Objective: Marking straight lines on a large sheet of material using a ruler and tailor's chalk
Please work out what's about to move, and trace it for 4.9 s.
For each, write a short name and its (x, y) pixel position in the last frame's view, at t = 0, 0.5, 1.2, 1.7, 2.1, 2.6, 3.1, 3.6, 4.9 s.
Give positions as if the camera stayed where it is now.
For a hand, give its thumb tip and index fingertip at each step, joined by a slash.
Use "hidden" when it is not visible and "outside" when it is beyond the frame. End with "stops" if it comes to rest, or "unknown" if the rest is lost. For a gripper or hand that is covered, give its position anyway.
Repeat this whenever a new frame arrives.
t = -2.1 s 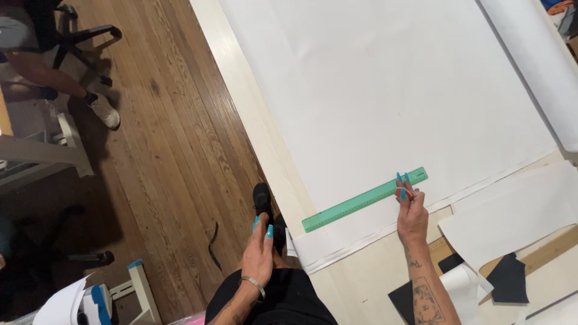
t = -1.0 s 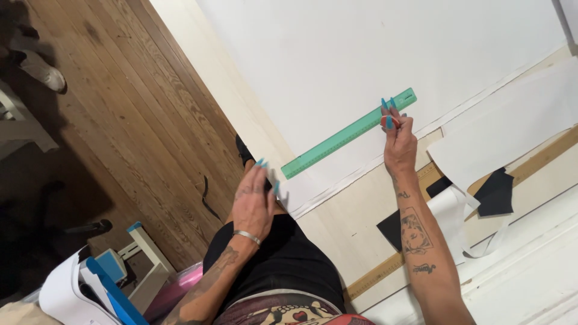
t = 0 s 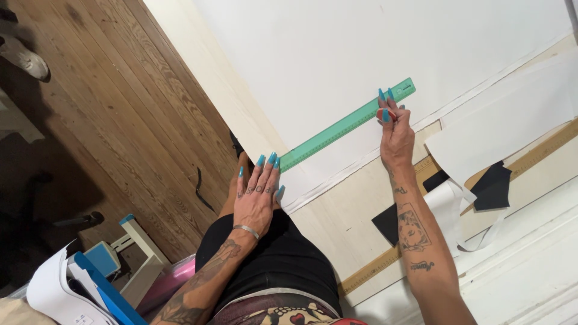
green plastic ruler: (345, 126) (347, 124) (346, 125) (347, 125) (346, 125) (347, 126) (353, 124) (357, 121) (360, 117)
red tailor's chalk: (386, 114) (386, 113) (386, 113) (386, 112) (387, 112) (386, 112) (387, 115) (393, 115) (430, 81)
left hand: (277, 190)/(278, 168) (280, 189)/(279, 167) (279, 188)/(279, 166) (280, 187)/(280, 165) (279, 187)/(280, 166) (280, 187)/(281, 166) (295, 184)/(301, 161) (345, 151)/(357, 129) (349, 153)/(362, 126)
right hand: (382, 112)/(384, 115) (383, 113)/(384, 113) (383, 113)/(385, 113) (383, 113)/(385, 112) (383, 112)/(384, 113) (383, 112)/(385, 111) (384, 112)/(388, 116) (388, 113)/(391, 112) (426, 81)/(432, 90)

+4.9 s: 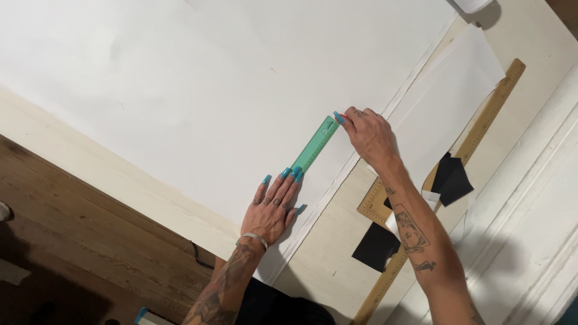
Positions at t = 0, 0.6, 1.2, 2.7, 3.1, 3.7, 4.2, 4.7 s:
green plastic ruler: (294, 172) (295, 172) (295, 172) (283, 186) (284, 184) (287, 179) stops
red tailor's chalk: (343, 117) (328, 115) (351, 122) (279, 299) (311, 297) (289, 285) (264, 284) (227, 258)
left hand: (299, 209)/(299, 182) (298, 211)/(298, 184) (299, 212)/(298, 184) (251, 212)/(297, 162) (257, 208)/(301, 159) (258, 206)/(300, 156) (265, 209)/(304, 152) (270, 202)/(310, 150)
right hand: (339, 120)/(349, 123) (327, 118)/(339, 120) (352, 123)/(358, 125) (282, 302)/(272, 306) (315, 300)/(304, 302) (291, 287)/(287, 288) (262, 290)/(262, 279) (222, 257)/(227, 258)

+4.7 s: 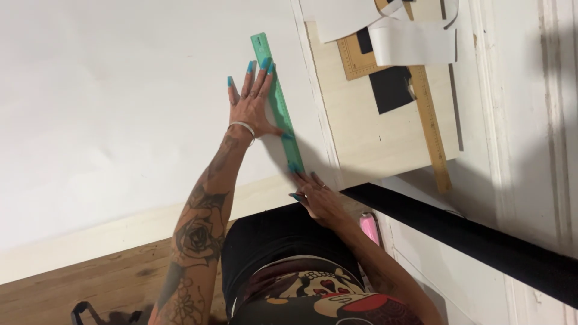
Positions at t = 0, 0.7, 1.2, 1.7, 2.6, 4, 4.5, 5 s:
red tailor's chalk: (299, 195) (299, 202) (302, 209) (299, 211) (312, 211) (312, 211) (313, 176) (304, 166)
right hand: (295, 198)/(299, 195) (296, 204)/(303, 202) (304, 211)/(301, 189) (299, 212)/(295, 193) (311, 213)/(314, 211) (310, 213)/(313, 211) (314, 181)/(317, 178) (301, 168)/(307, 170)

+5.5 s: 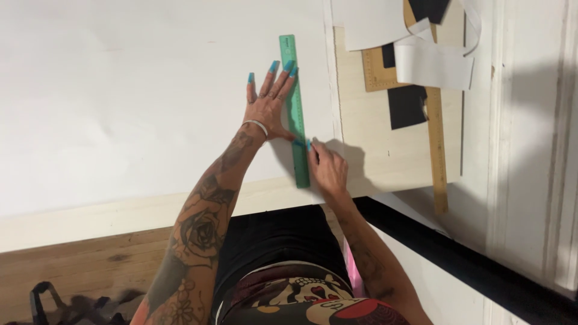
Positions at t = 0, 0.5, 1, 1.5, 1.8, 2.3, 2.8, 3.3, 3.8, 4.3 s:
green plastic ruler: (295, 112) (295, 112) (296, 112) (294, 109) (296, 108) (222, 124) (223, 99) (229, 59) (220, 49) (217, 45)
red tailor's chalk: (312, 144) (302, 65) (298, 34) (310, 142) (333, 176) (348, 158) (297, 138) (297, 68) (294, 59) (290, 56)
left hand: (294, 141)/(292, 77) (292, 143)/(293, 76) (296, 144)/(289, 74) (293, 140)/(288, 70) (293, 138)/(291, 71) (248, 144)/(194, 95) (238, 127)/(184, 116) (201, 100)/(186, 70) (199, 85)/(177, 59) (193, 78)/(167, 51)
right hand: (311, 148)/(313, 146) (302, 64)/(307, 70) (303, 28)/(310, 44) (309, 144)/(311, 144) (328, 176)/(334, 187) (353, 160)/(350, 159) (299, 143)/(299, 136) (299, 71)/(302, 73) (296, 59)/(298, 61) (292, 56)/(297, 58)

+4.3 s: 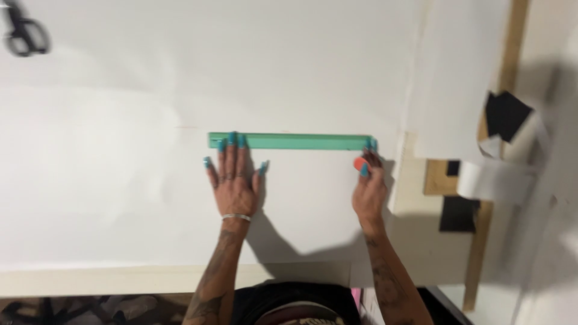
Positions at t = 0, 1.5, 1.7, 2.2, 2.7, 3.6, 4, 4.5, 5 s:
green plastic ruler: (292, 142) (291, 140) (291, 139) (290, 139) (290, 138) (289, 140) (288, 140) (283, 139) (272, 143)
red tailor's chalk: (360, 163) (362, 161) (362, 160) (362, 161) (361, 161) (381, 130) (369, 131) (351, 130) (278, 130)
left hand: (262, 168)/(244, 143) (263, 166)/(245, 142) (262, 167)/(244, 141) (263, 168)/(244, 143) (302, 174)/(293, 146) (310, 173)/(301, 147) (310, 171)/(302, 145) (307, 169)/(298, 143) (301, 171)/(289, 145)
right hand: (364, 167)/(366, 164) (366, 166)/(365, 164) (365, 166)/(364, 163) (366, 168)/(365, 166) (365, 165)/(364, 162) (387, 132)/(386, 126) (376, 127)/(389, 131) (357, 135)/(360, 131) (280, 131)/(288, 129)

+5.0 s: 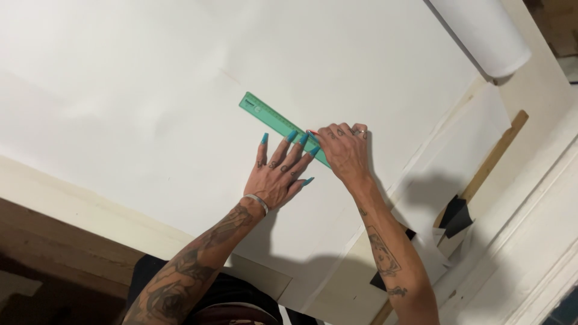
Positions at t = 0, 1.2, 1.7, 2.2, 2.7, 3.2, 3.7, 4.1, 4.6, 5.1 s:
green plastic ruler: (300, 141) (297, 140) (296, 141) (306, 150) (141, 67) (164, 51) (174, 56) (179, 62) (180, 57) (183, 59)
red tailor's chalk: (312, 133) (305, 129) (263, 100) (428, 232) (269, 213) (215, 116) (232, 126) (234, 133) (232, 126) (233, 125)
left hand: (310, 180)/(316, 151) (307, 183)/(312, 154) (306, 182)/(312, 154) (303, 187)/(308, 159) (148, 116)/(148, 78) (170, 108)/(173, 66) (179, 111)/(181, 65) (183, 113)/(186, 72) (182, 108)/(184, 64) (181, 108)/(184, 66)
right hand: (315, 135)/(321, 137) (305, 132)/(313, 132) (265, 105)/(273, 104) (432, 237)/(427, 239) (270, 218)/(274, 215) (215, 119)/(218, 121) (233, 128)/(236, 128) (233, 138)/(239, 133) (231, 126)/(239, 128) (233, 128)/(238, 127)

